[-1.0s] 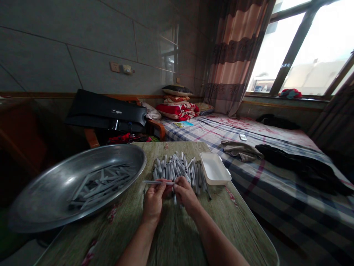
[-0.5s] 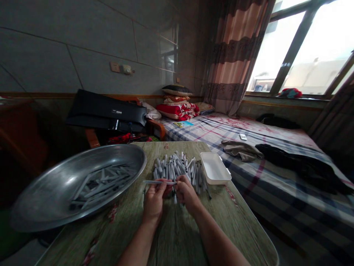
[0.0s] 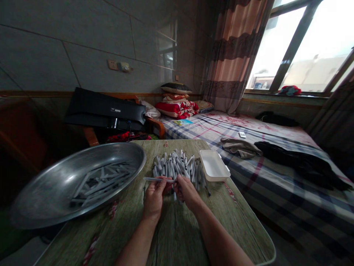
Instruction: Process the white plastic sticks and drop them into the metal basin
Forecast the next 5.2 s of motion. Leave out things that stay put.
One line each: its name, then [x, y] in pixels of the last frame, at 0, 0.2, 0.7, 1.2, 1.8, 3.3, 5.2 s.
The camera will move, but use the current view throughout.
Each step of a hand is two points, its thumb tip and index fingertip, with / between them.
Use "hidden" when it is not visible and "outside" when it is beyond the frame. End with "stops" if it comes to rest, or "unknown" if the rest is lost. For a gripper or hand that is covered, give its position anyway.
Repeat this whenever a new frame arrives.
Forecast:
white plastic pen stick: [159, 180] [158, 180] [158, 179] [154, 179] [153, 182] [170, 191] hidden
left hand: [165, 179]/[164, 179] [165, 178]/[164, 179] [164, 178]/[163, 179] [161, 178]/[161, 179] [155, 178]/[156, 177] [171, 185]/[173, 183] unknown
right hand: [176, 177]/[176, 185] [174, 179]/[176, 185] [175, 178]/[175, 183] [176, 185]/[177, 183] [179, 201]/[173, 201] [175, 191]/[169, 184] [179, 191]/[178, 188]

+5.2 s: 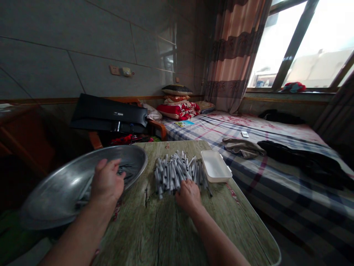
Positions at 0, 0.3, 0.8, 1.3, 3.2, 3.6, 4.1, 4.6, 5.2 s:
white plastic pen stick: hidden hidden [167, 184] [164, 184] [161, 186] [162, 188] stops
right hand: [181, 192]/[180, 189] [183, 190]/[182, 189] [170, 190]/[168, 187] [166, 189]/[165, 189] [162, 198]/[165, 200] [163, 194]/[166, 197] [159, 199]/[157, 192] [164, 194]/[164, 196] [162, 190]/[162, 194]

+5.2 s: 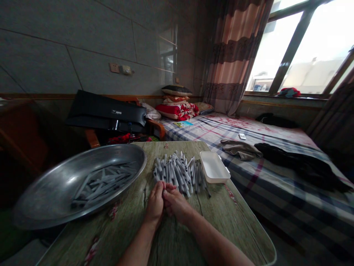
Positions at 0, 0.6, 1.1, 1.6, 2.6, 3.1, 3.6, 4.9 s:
white plastic pen stick: [163, 188] [162, 188] [161, 187] [160, 186] [177, 203] [179, 198] [176, 197] [156, 184]
left hand: [162, 181]/[168, 186] [161, 181]/[164, 187] [160, 181]/[164, 188] [160, 180]/[161, 183] [180, 191]/[181, 189] unknown
right hand: [162, 190]/[162, 194] [163, 195]/[167, 198] [161, 193]/[167, 197] [162, 195]/[164, 201] [177, 178]/[176, 184] [179, 177]/[177, 186] [182, 177]/[180, 176] [174, 179]/[175, 190]

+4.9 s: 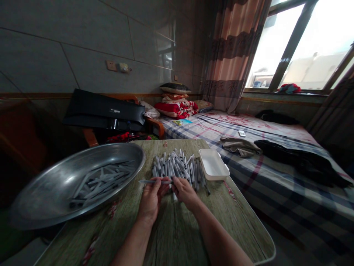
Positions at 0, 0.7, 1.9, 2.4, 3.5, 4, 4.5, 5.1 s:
white plastic pen stick: [155, 182] [155, 182] [154, 185] [160, 190] [154, 189] hidden hidden hidden
left hand: [161, 179]/[160, 179] [160, 178]/[159, 179] [158, 183]/[158, 178] [159, 182]/[161, 183] [156, 182]/[158, 181] [100, 161]/[100, 156] [156, 176]/[153, 167] [164, 188]/[165, 181]
right hand: [173, 177]/[174, 188] [173, 185]/[174, 181] [180, 179]/[182, 181] [179, 181]/[176, 179] [183, 178]/[180, 177] [181, 182]/[178, 180] [182, 185]/[178, 182] [185, 178]/[185, 166]

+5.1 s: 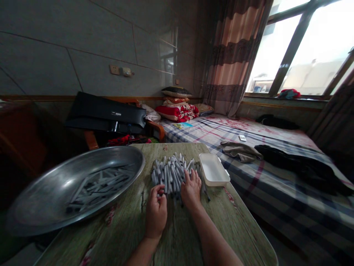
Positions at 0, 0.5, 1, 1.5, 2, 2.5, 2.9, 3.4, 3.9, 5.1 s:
white plastic pen stick: hidden hidden hidden [161, 183] [155, 188] [162, 193] [161, 193] [160, 195] [157, 192] [156, 201]
left hand: [163, 194]/[164, 187] [165, 196]/[165, 189] [169, 195]/[170, 189] [166, 194]/[164, 181] [156, 188]/[158, 188] [164, 187]/[169, 187] [162, 186]/[166, 190] [161, 187]/[165, 191] [154, 185]/[157, 196] [165, 192]/[166, 191]
right hand: [185, 183]/[185, 171] [183, 182]/[184, 171] [195, 175]/[192, 174] [175, 188]/[171, 186] [164, 192]/[159, 195] [162, 197]/[160, 196] [159, 196]/[158, 197] [160, 198]/[162, 199] [157, 203]/[162, 206] [171, 185]/[173, 190]

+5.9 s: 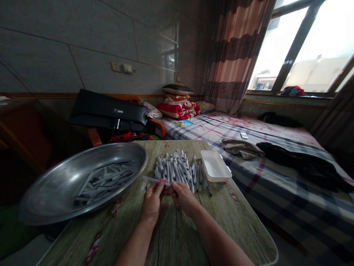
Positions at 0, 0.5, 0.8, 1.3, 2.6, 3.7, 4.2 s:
white plastic pen stick: [158, 181] [156, 181] [156, 181] [157, 181] [155, 180] [149, 183] [134, 188]
left hand: [164, 182]/[164, 181] [164, 182]/[164, 182] [164, 182]/[163, 181] [164, 182]/[164, 181] [162, 181]/[162, 181] [152, 182]/[149, 179] [144, 184]/[142, 183]
right hand: [172, 180]/[173, 192] [171, 181]/[171, 191] [169, 186]/[173, 189] [171, 185]/[173, 186] [170, 185]/[170, 189] [170, 204]/[169, 203] [170, 206]/[169, 206]

